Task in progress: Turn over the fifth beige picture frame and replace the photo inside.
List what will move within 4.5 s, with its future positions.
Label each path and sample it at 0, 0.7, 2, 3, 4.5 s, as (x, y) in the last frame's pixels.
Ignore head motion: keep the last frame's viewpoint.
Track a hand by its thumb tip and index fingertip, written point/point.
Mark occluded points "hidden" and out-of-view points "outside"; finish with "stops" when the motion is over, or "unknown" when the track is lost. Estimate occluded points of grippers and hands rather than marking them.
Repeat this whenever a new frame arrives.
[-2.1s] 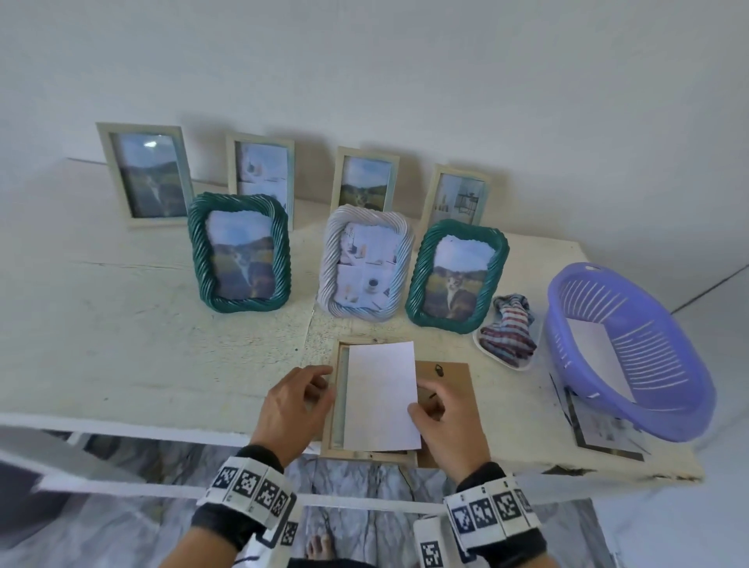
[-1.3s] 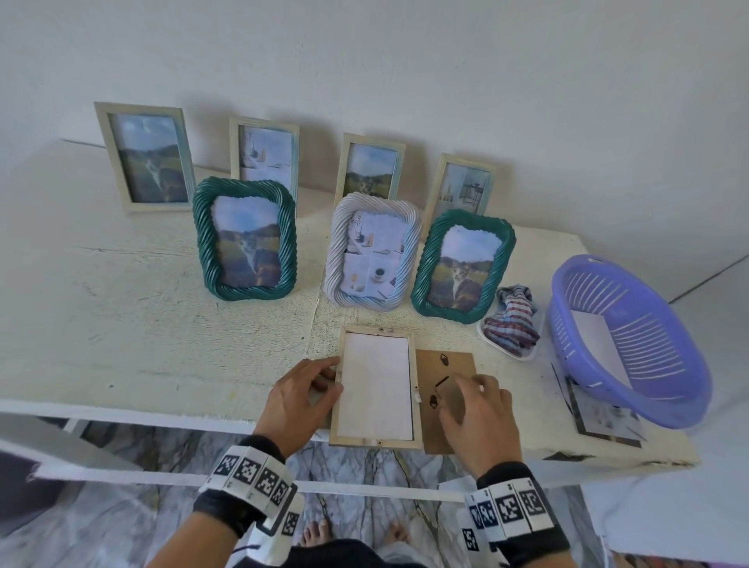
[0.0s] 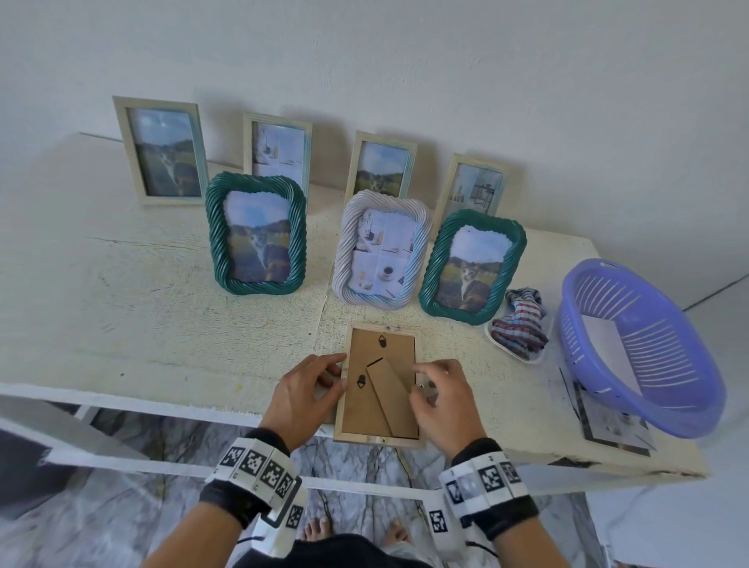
beige picture frame: (380, 385) (380, 384) (380, 385) (376, 385) (454, 378)
left hand: (344, 382)/(345, 356) (343, 382)/(345, 356) (341, 385)/(352, 371) (345, 385)/(352, 369) (399, 341)/(409, 337)
right hand: (411, 388)/(406, 370) (425, 400)/(413, 387) (402, 356)/(403, 327) (366, 442)/(388, 346) (466, 361)/(460, 346)

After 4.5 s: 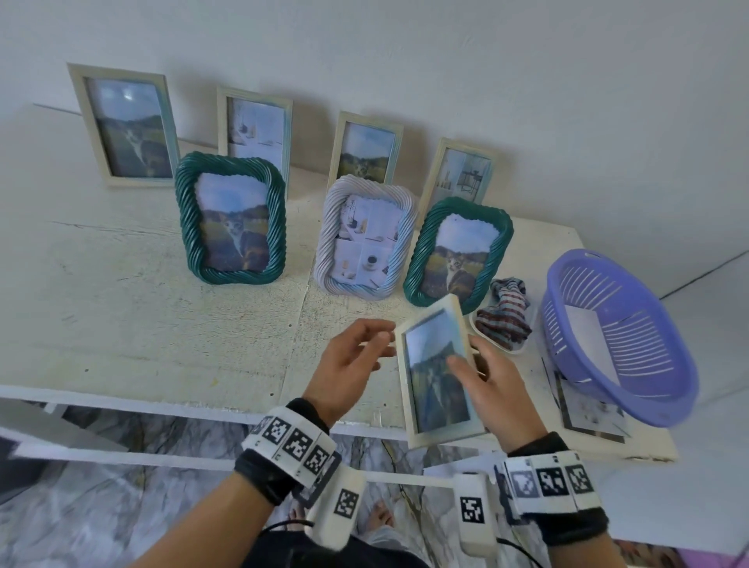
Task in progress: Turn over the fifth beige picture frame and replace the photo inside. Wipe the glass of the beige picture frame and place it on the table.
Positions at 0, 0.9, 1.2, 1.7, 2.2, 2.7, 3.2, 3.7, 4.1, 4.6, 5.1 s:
beige picture frame: (438, 371) (358, 371) (357, 374) (356, 392) (345, 389) (348, 391) (345, 384) (343, 379) (340, 378) (342, 381) (347, 386)
cat photo with white back: (438, 371) (358, 371) (357, 373) (353, 389) (343, 387) (348, 390) (344, 383) (341, 378) (337, 377) (338, 379) (345, 385)
striped cloth: (504, 313) (501, 302) (501, 331) (376, 365) (352, 398) (372, 364) (365, 375) (363, 401) (356, 404) (349, 392) (359, 362)
left hand: (382, 334)/(392, 330) (318, 329)/(319, 294) (320, 331)/(322, 296) (324, 345)/(326, 305) (313, 342)/(314, 303) (316, 340)/(318, 300) (311, 334)/(314, 296) (306, 334)/(308, 296) (305, 330)/(306, 292) (306, 335)/(307, 297) (317, 332)/(312, 296)
right hand: (450, 354)/(445, 339) (501, 306)/(506, 291) (505, 324)/(516, 318) (375, 369)/(368, 340) (363, 398)/(341, 383) (385, 384)/(366, 359) (377, 395)/(351, 363) (379, 423)/(348, 398) (374, 434)/(346, 407) (371, 410)/(343, 389) (375, 382)/(348, 356)

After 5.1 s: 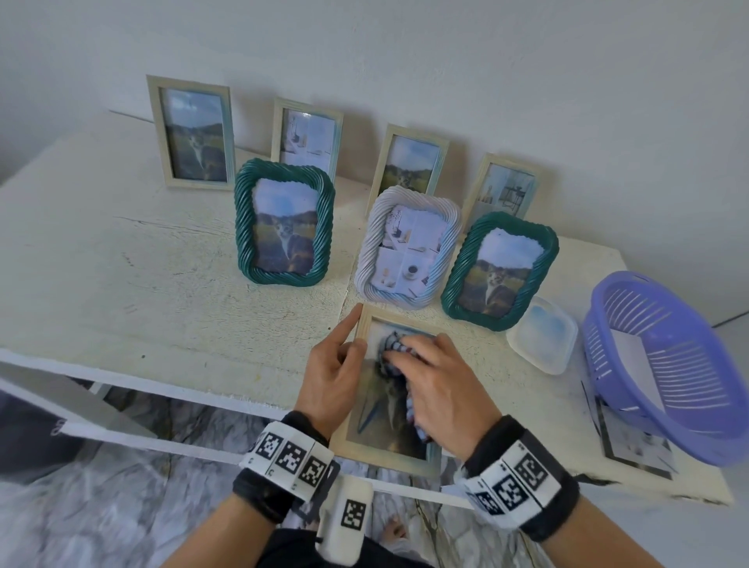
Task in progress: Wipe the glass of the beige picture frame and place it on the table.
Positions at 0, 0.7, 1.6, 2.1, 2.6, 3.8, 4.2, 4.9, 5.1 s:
beige picture frame: (386, 392) (380, 386) (380, 388) (387, 394) (381, 390) (380, 371) (382, 368) stops
cat photo with white back: (385, 391) (380, 386) (380, 388) (387, 394) (381, 390) (380, 368) (382, 364) stops
striped cloth: (401, 369) (406, 379) (402, 388) (407, 363) (392, 374) (378, 408) (372, 407) (389, 405) (377, 413)
left hand: (360, 336)/(357, 301) (349, 337)/(347, 302) (342, 340)/(341, 304) (349, 341)/(347, 304) (344, 339)/(343, 301) (338, 328)/(336, 293) (340, 328)/(337, 292) (337, 327)/(332, 292) (335, 325)/(330, 290)
right hand: (414, 391)/(389, 363) (421, 401)/(390, 378) (419, 414)/(388, 394) (428, 378)/(396, 349) (410, 396)/(378, 371) (391, 432)/(364, 425) (372, 421)/(359, 409) (394, 423)/(384, 420) (374, 421)/(366, 410)

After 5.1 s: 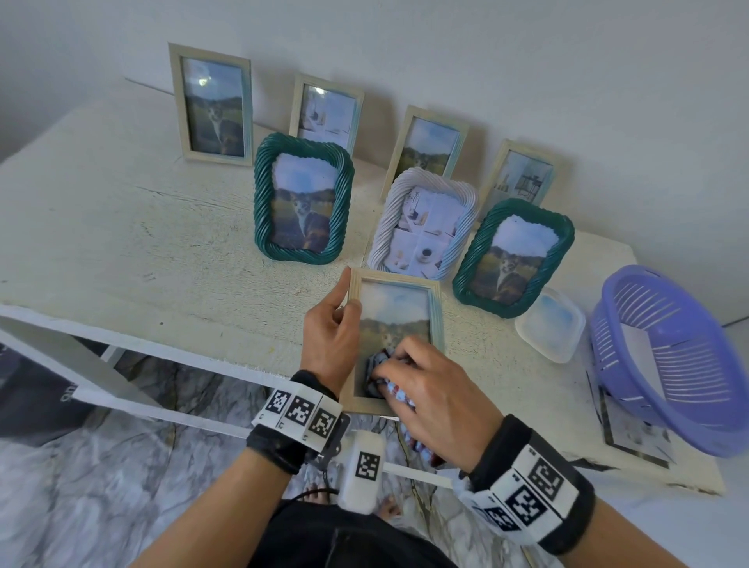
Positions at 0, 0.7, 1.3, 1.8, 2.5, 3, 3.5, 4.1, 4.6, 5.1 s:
beige picture frame: (392, 342) (391, 345) (387, 338) (389, 335) (389, 335) (399, 348) (410, 350) (432, 342) stops
cat photo with white back: (392, 340) (389, 341) (387, 333) (389, 327) (389, 335) (396, 345) (410, 350) (432, 342) (438, 342) (428, 338)
striped cloth: (390, 386) (402, 367) (388, 370) (375, 371) (425, 332) (424, 360) (549, 358) (557, 311) (577, 319) (577, 319)
left hand: (350, 301)/(346, 268) (357, 293)/(352, 267) (349, 289)/(352, 299) (355, 287)/(348, 255) (353, 289)/(350, 258) (363, 301)/(362, 269) (376, 306)/(374, 271) (405, 300)/(395, 263) (403, 292)/(405, 285) (466, 333)/(434, 289)
right hand: (387, 394)/(379, 383) (389, 370)/(399, 363) (372, 380)/(378, 372) (368, 385)/(367, 377) (409, 330)/(411, 324) (404, 360)/(396, 353) (539, 336)/(528, 319) (547, 307)/(556, 298) (486, 345)/(452, 340) (456, 355)/(447, 327)

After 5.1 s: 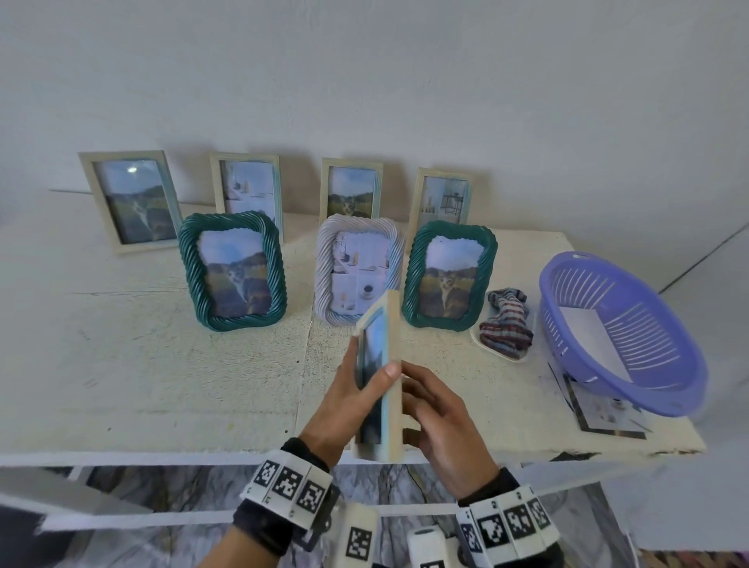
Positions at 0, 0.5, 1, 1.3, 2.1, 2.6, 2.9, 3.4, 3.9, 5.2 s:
beige picture frame: (378, 377) (372, 371) (422, 361) (428, 352) (411, 341) (412, 347) (400, 354) (395, 352) (383, 358) (572, 204)
cat photo with white back: (372, 377) (397, 369) (422, 361) (428, 352) (411, 341) (411, 347) (400, 354) (395, 352) (383, 357) (572, 204)
striped cloth: (506, 323) (506, 323) (506, 323) (506, 323) (500, 319) (450, 347) (432, 396) (426, 357) (461, 394) (514, 315)
left hand: (400, 366)/(373, 326) (381, 356)/(377, 333) (357, 313)/(398, 315) (369, 304)/(403, 303) (379, 295)/(389, 295) (384, 304)/(398, 306) (373, 307)/(388, 310) (363, 307)/(380, 305) (348, 315)/(364, 313) (550, 154)/(557, 170)
right hand: (402, 387)/(388, 362) (410, 389)/(408, 373) (432, 370)/(428, 378) (454, 364)/(438, 367) (507, 315)/(506, 302) (441, 362)/(444, 354) (442, 422)/(432, 419) (442, 374)/(428, 373) (449, 372)/(434, 362) (644, 174)/(593, 190)

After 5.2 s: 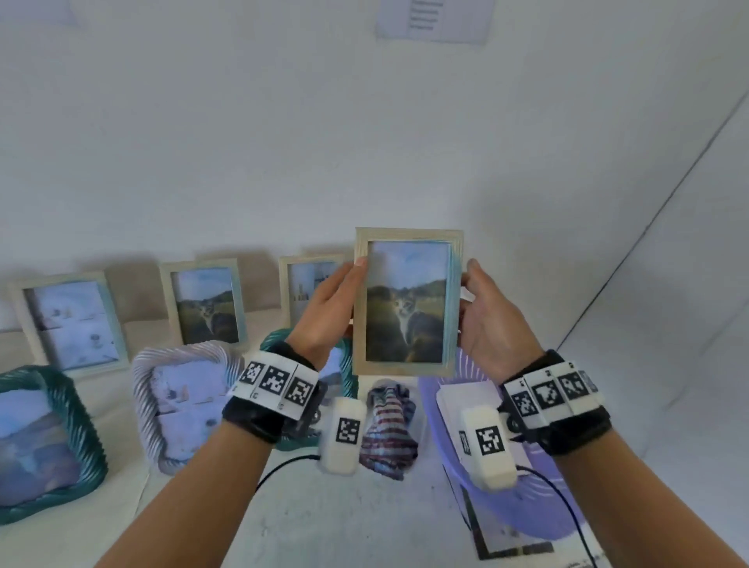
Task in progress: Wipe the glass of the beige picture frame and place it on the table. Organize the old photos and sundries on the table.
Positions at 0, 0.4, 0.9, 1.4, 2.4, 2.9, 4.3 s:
beige picture frame: (407, 302) (424, 260) (413, 292) stops
cat photo with white back: (407, 302) (424, 260) (413, 292) stops
purple plastic basket: (503, 451) (503, 451) (503, 451) (503, 451) (505, 410) (538, 403) (526, 444)
stack of old photos: (506, 527) (506, 527) (506, 527) (506, 527) (506, 527) (503, 498) outside
left hand: (362, 258)/(382, 268) (397, 201)/(392, 234) (391, 240)/(381, 272) (390, 241)/(377, 261) (425, 425)/(429, 409) (470, 449)/(460, 421) outside/(451, 504)
right hand: (467, 264)/(432, 279) (466, 205)/(434, 240) (436, 250)/(430, 272) (444, 238)/(437, 262) (484, 499)/(492, 493) (584, 458)/(568, 439) outside

